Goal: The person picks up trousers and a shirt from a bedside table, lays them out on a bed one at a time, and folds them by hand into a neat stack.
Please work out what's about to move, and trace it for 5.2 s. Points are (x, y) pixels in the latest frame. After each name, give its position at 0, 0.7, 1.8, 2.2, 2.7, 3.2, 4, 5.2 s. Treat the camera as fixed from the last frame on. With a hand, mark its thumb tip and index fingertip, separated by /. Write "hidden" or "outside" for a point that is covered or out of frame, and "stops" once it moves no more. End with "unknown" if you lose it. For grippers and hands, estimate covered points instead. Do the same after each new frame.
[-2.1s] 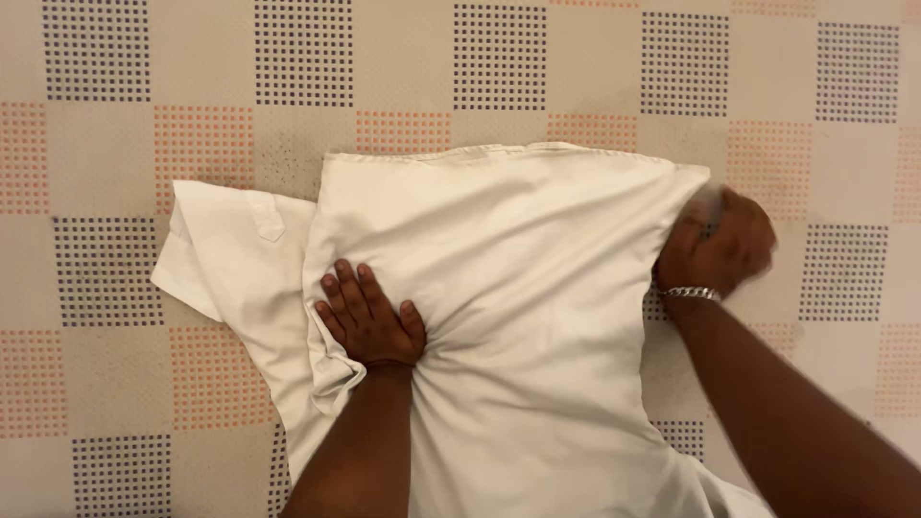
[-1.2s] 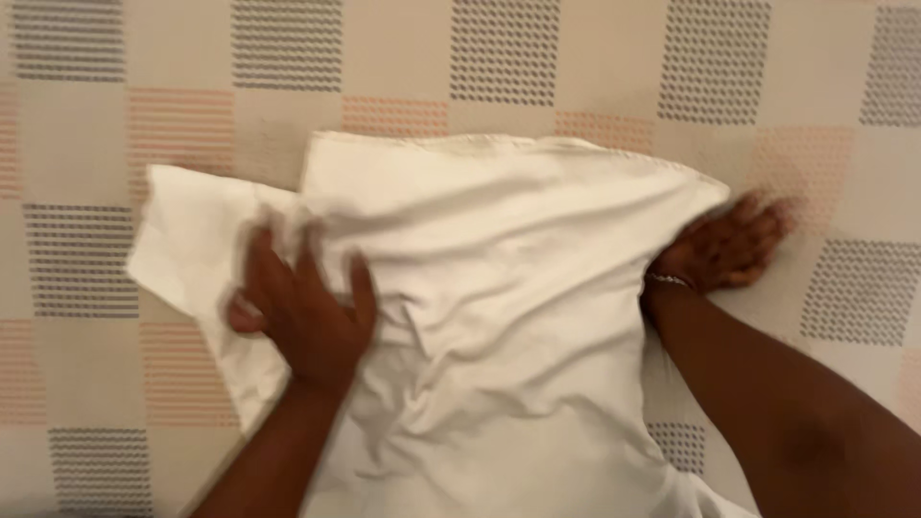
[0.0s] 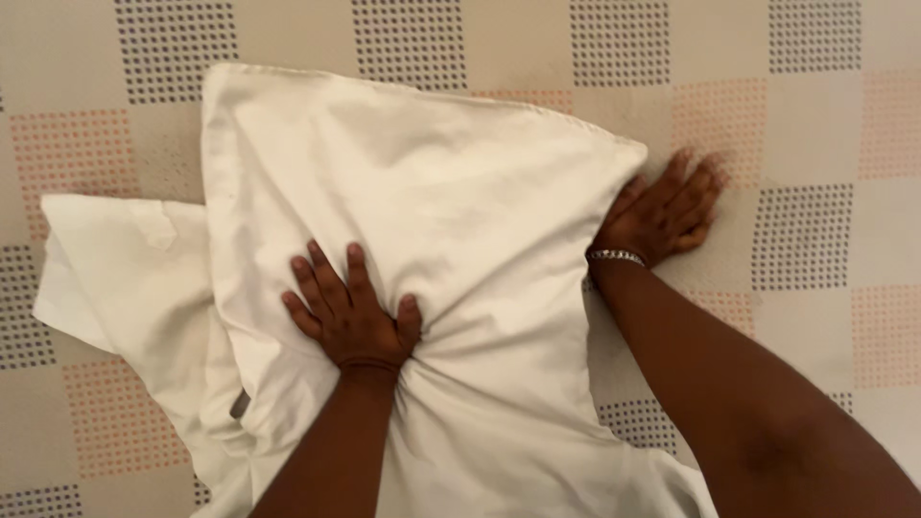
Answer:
white long-sleeved shirt: (432, 338) (477, 246) (410, 212) (393, 223) (417, 247) (514, 243) (520, 259) (591, 364)
left hand: (414, 287)/(355, 239) (468, 203)/(420, 144) (579, 315)/(530, 255) (579, 320)/(527, 264) (563, 335)/(516, 269) (637, 259)/(578, 180) (623, 355)/(581, 317) outside/(893, 466)
right hand: (642, 175)/(695, 151) (679, 48)/(682, 76) (759, 238)/(815, 189) (767, 242)/(829, 192) (748, 281)/(819, 237) (830, 221)/(901, 174) outside outside

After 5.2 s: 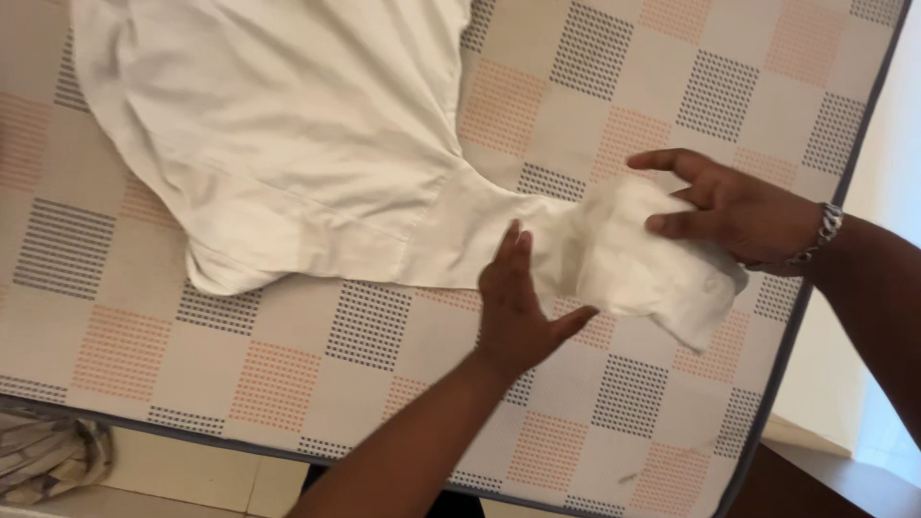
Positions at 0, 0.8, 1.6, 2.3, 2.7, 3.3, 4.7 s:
white long-sleeved shirt: (309, 115) (215, 141) (260, 170) (269, 167) (268, 165) (217, 173) (287, 217)
left hand: (586, 308)/(520, 237) (419, 328)/(412, 311) (341, 359)/(327, 341) (320, 370)/(290, 347) (303, 372)/(288, 351) (341, 377)/(301, 314) (182, 424)/(82, 420)
right hand: (651, 218)/(634, 170) outside outside/(492, 20) (462, 126)/(472, 132) (419, 147)/(452, 110) (321, 181)/(337, 125) (168, 185)/(213, 127)

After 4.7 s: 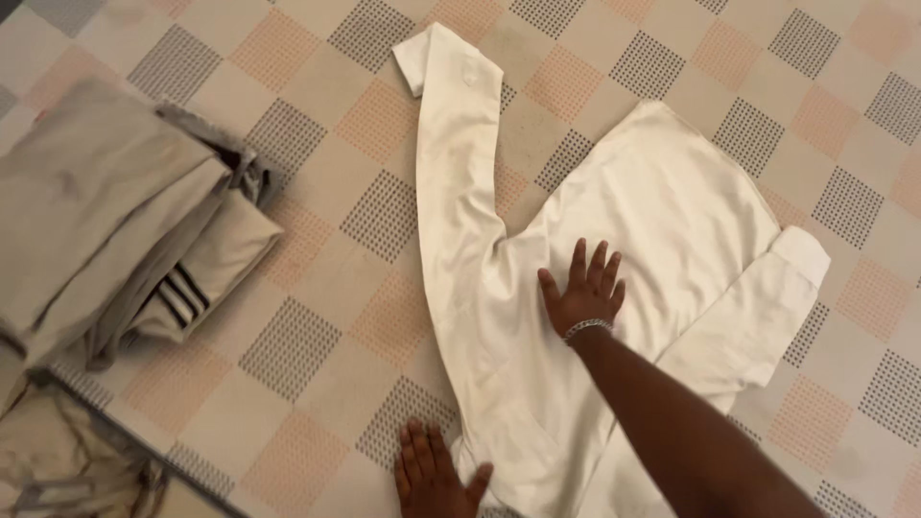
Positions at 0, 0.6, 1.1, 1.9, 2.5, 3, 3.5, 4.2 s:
white long-sleeved shirt: (626, 331) (564, 280) (561, 288) (558, 320) (489, 284) (466, 275) (520, 308) (550, 291)
left hand: (487, 463)/(426, 425) (425, 191)/(394, 174) (409, 164)/(403, 166) (418, 113)/(413, 105) (416, 112)/(408, 82) (305, 56)/(378, 77) (434, 291)/(420, 245) (460, 256)/(449, 226)
right hand: (546, 276)/(589, 246) (528, 280)/(573, 253) (511, 312)/(573, 277) (530, 321)/(586, 292) (469, 129)/(493, 125) (443, 77)/(452, 64) unknown

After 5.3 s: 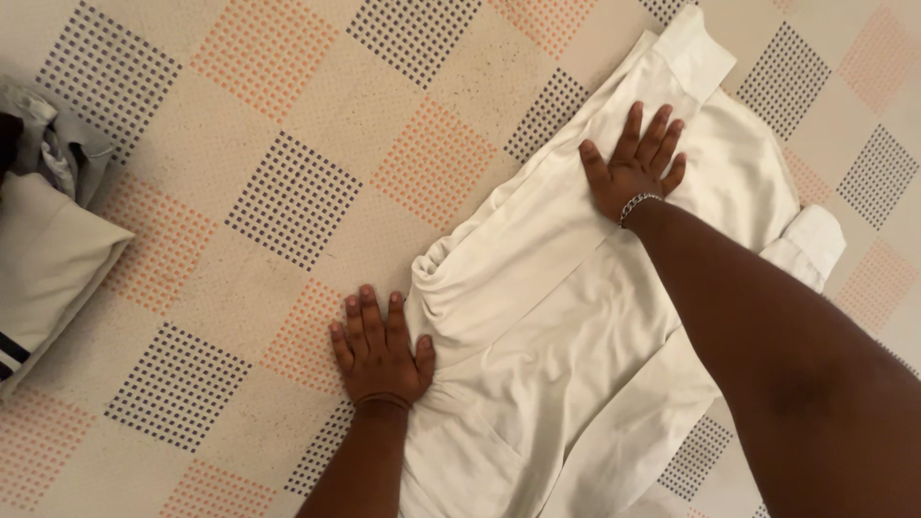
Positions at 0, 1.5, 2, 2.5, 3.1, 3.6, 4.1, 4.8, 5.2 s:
white long-sleeved shirt: (597, 309) (585, 303) (636, 370) (629, 345) (636, 350) (708, 470) outside outside (656, 351)
left hand: (424, 335)/(392, 293) outside outside outside outside outside outside (514, 283)/(491, 262) (515, 125)/(490, 122)
right hand: (581, 146)/(642, 105) (795, 328)/(782, 342) (848, 333)/(852, 346) (828, 305)/(842, 330) (840, 343)/(874, 341) outside outside outside outside

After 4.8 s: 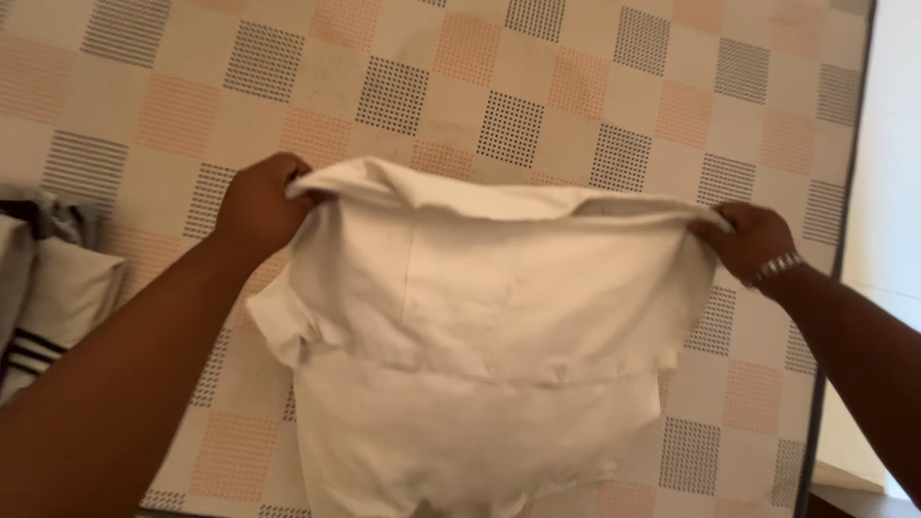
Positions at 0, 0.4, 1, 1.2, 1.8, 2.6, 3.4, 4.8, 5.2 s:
white long-sleeved shirt: (489, 345) (476, 238) (470, 250) (473, 268) (455, 284) (454, 286) (454, 280) (462, 262) (468, 250)
left hand: (322, 194)/(313, 187) (353, 122)/(338, 124) (351, 177)/(349, 171) (357, 234)/(357, 232) (364, 262)/(365, 232) (319, 253)/(297, 229) (313, 235)/(294, 204) (385, 231)/(327, 185) (386, 227)/(325, 185)
right hand: (697, 224)/(706, 233) (662, 131)/(677, 130) (673, 193)/(672, 185) (669, 242)/(667, 234) (634, 260)/(630, 242) (565, 226)/(565, 212) (589, 236)/(583, 210) (582, 220)/(616, 193) (591, 208)/(620, 180)

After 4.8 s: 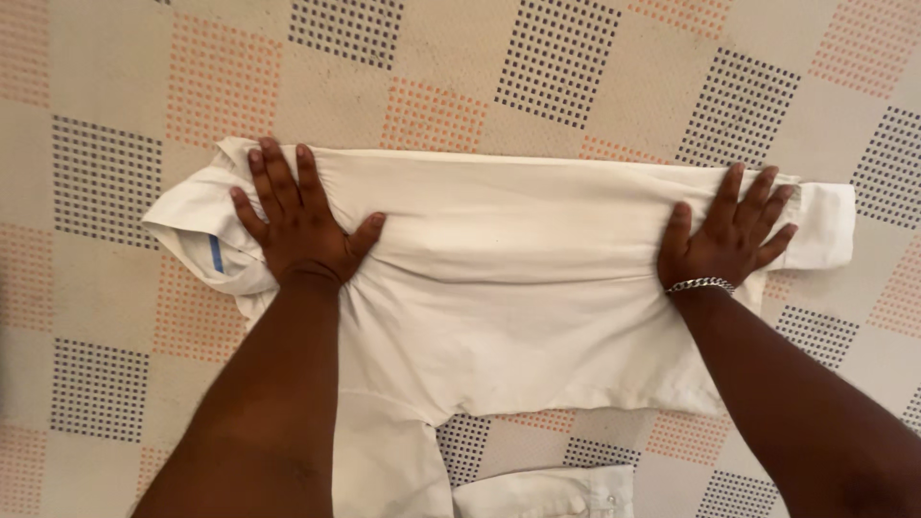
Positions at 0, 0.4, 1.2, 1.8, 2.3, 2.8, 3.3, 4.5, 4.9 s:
white long-sleeved shirt: (497, 295) (506, 275) (499, 265) (490, 258) (498, 255) (523, 238) (577, 299) (653, 385) (653, 386)
left hand: (384, 213)/(298, 142) (386, 206)/(295, 142) (366, 200)/(274, 145) (346, 185)/(254, 129) (349, 163)/(248, 100) (387, 90)/outside (496, 459)/(502, 390) (484, 457)/(505, 419) (481, 446)/(489, 425)
right hand: (679, 205)/(742, 164) (696, 186)/(754, 143) (683, 157)/(734, 109) (661, 151)/(712, 98) (660, 98)/(711, 42) (610, 204)/(658, 145) (685, 297)/(700, 247) (708, 414)/(727, 390) (796, 393)/(804, 371)

